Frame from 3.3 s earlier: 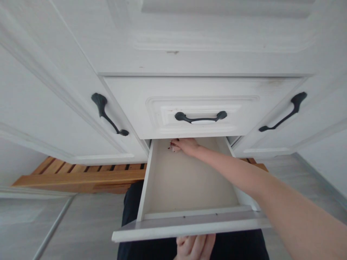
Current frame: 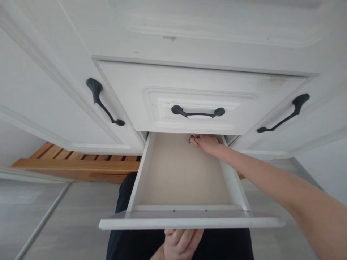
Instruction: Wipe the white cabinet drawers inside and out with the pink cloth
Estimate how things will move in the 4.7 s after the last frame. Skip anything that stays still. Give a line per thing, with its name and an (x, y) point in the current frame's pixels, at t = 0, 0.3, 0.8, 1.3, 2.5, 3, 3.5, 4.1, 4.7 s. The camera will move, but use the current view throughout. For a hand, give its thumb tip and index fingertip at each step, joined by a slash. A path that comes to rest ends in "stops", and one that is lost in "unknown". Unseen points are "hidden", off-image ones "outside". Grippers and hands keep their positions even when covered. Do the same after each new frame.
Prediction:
pink patterned cloth: (194, 140) (201, 195) (148, 184) (203, 193) (73, 240) (254, 249) outside (253, 212) (219, 141)
white drawer with black handle: (185, 202) (183, 200) (184, 202) (184, 203) (184, 201) (181, 198) (185, 191) (187, 147) (186, 147)
left hand: (193, 235)/(201, 232) (193, 236)/(201, 232) (194, 234)/(202, 232) (196, 237)/(202, 235) (193, 231)/(201, 233) (191, 230)/(200, 231) (190, 222)/(201, 223) (184, 161)/(192, 151) (175, 190)/(181, 176)
right hand: (193, 146)/(194, 145) (215, 198)/(210, 198) (151, 195)/(150, 184) (205, 205)/(202, 203) (64, 250)/(80, 241) (249, 250)/(244, 245) (319, 239)/(286, 226) (281, 211)/(256, 192) (204, 151)/(206, 139)

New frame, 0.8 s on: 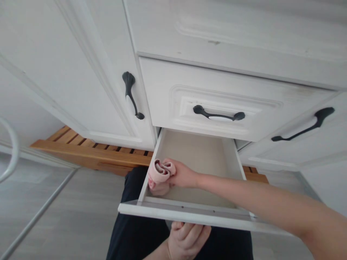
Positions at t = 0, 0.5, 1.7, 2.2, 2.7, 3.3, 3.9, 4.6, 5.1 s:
pink patterned cloth: (160, 176) (211, 193) (104, 215) (269, 252) outside (263, 219) (231, 145) (172, 138) (230, 147)
white drawer with black handle: (192, 199) (192, 200) (193, 198) (189, 194) (194, 188) (198, 146) stops
left hand: (200, 232)/(208, 231) (201, 234)/(207, 233) (199, 229)/(207, 232) (196, 227)/(206, 230) (197, 219)/(207, 221) (194, 160)/(203, 152) (181, 187)/(190, 174) (180, 207)/(179, 205) (177, 208)/(175, 206)
right hand: (163, 187)/(163, 177) (213, 205)/(209, 203) (103, 220)/(106, 218) (263, 252)/(257, 246) (333, 255)/(296, 238) (294, 222)/(266, 200) (215, 153)/(218, 141) (173, 146)/(156, 139) (229, 156)/(219, 149)

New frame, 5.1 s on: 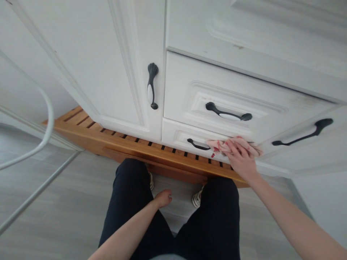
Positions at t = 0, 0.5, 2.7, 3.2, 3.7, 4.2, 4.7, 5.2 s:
pink patterned cloth: (232, 147) (224, 142) hidden (228, 155) (208, 194) (203, 208) (193, 202) (192, 218)
left hand: (173, 199)/(172, 196) (174, 199)/(172, 197) (172, 205)/(172, 202) (172, 208)/(171, 203) (186, 195)/(184, 183) (196, 208)/(195, 190) (175, 190)/(181, 183) (187, 206)/(187, 181)
right hand: (230, 155)/(221, 147) (216, 150)/(210, 141) unknown

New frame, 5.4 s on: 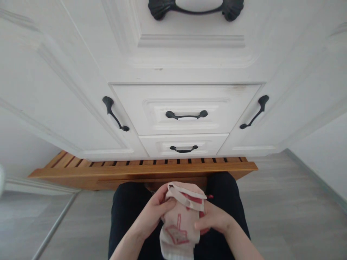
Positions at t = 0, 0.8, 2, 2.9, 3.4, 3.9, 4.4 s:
pink patterned cloth: (182, 219) (189, 212) (179, 214) (180, 228) (185, 224) (186, 239) (199, 233)
left hand: (175, 201)/(176, 184) (175, 199)/(187, 206) (166, 204)/(172, 198) (172, 202)/(174, 193) (164, 212)/(165, 217) (146, 201)/(168, 188) (181, 241)/(186, 215)
right hand: (200, 233)/(181, 210) (198, 215)/(188, 198) (196, 209)/(189, 204) (196, 203)/(183, 217) (195, 208)/(201, 222) (205, 221)/(204, 222) (215, 207)/(216, 198)

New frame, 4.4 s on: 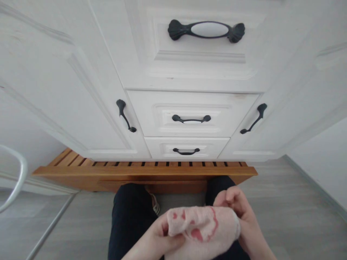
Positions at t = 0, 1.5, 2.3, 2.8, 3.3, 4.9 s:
pink patterned cloth: (202, 230) (196, 216) (186, 220) (178, 208) (176, 207) hidden
left hand: (185, 236)/(189, 214) (194, 243)/(193, 207) (182, 220)/(184, 208) (180, 205)/(174, 194) (175, 203)/(176, 199) (188, 190)/(179, 179)
right hand: (216, 206)/(218, 198) (207, 216)/(208, 221) (195, 229)/(185, 203) (186, 222)/(184, 198) (183, 223)/(172, 212) unknown

